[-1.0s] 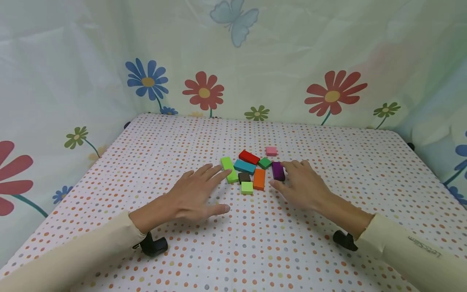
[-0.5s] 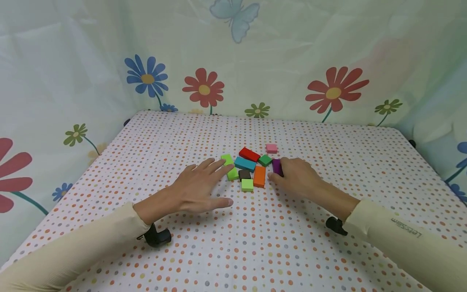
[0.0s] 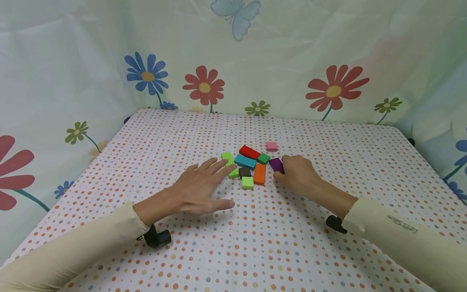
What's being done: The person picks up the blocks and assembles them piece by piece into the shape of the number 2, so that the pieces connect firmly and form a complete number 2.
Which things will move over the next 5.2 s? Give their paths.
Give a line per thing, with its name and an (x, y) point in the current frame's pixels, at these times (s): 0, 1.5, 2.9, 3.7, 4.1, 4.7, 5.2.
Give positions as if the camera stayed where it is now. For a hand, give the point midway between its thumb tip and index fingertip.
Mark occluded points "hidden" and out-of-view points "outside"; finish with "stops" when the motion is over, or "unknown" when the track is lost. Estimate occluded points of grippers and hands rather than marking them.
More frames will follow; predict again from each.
purple rectangular block: (277, 165) (265, 220) stops
left hand: (245, 183) (256, 197) (249, 183) (241, 156) (240, 148) stops
right hand: (291, 171) (279, 221) (259, 198) (240, 175) (242, 170) (245, 173) (245, 174)

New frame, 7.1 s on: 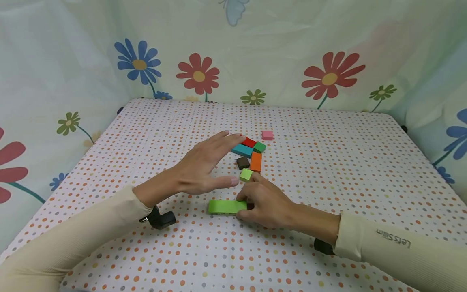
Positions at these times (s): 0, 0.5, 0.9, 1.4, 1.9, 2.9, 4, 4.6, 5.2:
left hand: (251, 159) (266, 160) (263, 163) (261, 165) (261, 164) (266, 141) stops
right hand: (247, 209) (251, 214) (251, 213) (253, 198) (256, 181) (264, 159) (273, 165) (271, 163) (266, 161)

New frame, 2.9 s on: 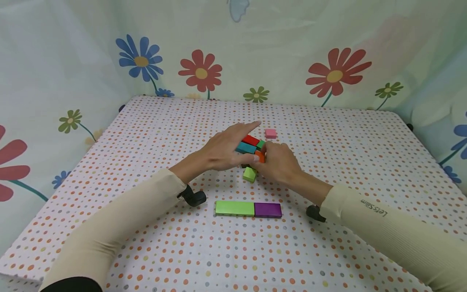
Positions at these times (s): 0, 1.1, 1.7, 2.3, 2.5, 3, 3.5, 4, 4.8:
orange rectangular block: (260, 157) (263, 158) (262, 157) (259, 156) (257, 157) (251, 166) (241, 173) (237, 179) (231, 188)
left hand: (270, 140) (271, 140) (271, 141) (271, 141) (271, 141) (266, 142) (266, 144) (262, 142) (256, 146)
right hand: (267, 158) (276, 164) (274, 162) (269, 160) (267, 161) (259, 171) (255, 177) (249, 184) (244, 189)

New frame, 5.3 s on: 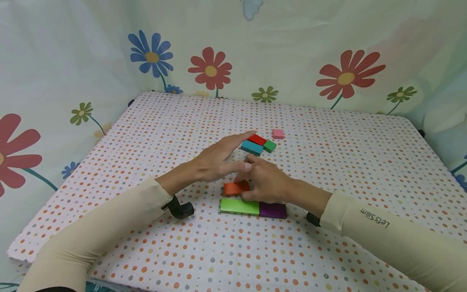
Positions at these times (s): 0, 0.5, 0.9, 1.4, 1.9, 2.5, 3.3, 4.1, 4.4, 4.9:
left hand: (262, 147) (260, 150) (261, 153) (249, 171) (240, 190) (244, 202) (243, 208) stops
right hand: (250, 190) (250, 191) (250, 191) (249, 190) (254, 182) (259, 170) (262, 154) (261, 148) stops

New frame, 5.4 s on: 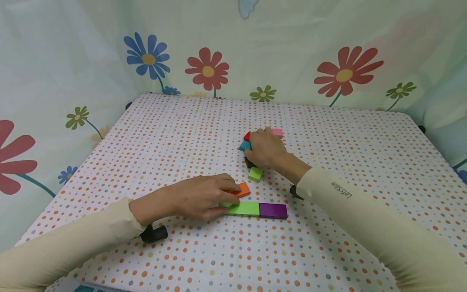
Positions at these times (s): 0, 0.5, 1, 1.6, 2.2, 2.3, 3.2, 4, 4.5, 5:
teal rectangular block: (246, 146) (246, 146) (247, 145) (249, 144) (251, 144) (253, 144) (261, 148) (267, 151) (269, 157) (267, 163)
right hand: (262, 147) (262, 147) (262, 149) (261, 147) (262, 145) (263, 145) (270, 151) (277, 154) (279, 158) (277, 163)

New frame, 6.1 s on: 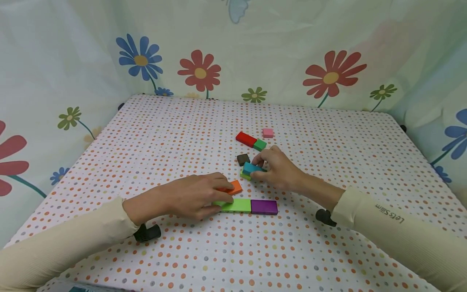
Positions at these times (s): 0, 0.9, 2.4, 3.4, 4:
teal rectangular block: (254, 170) (251, 177) (252, 181) stops
right hand: (262, 171) (260, 179) (260, 183) stops

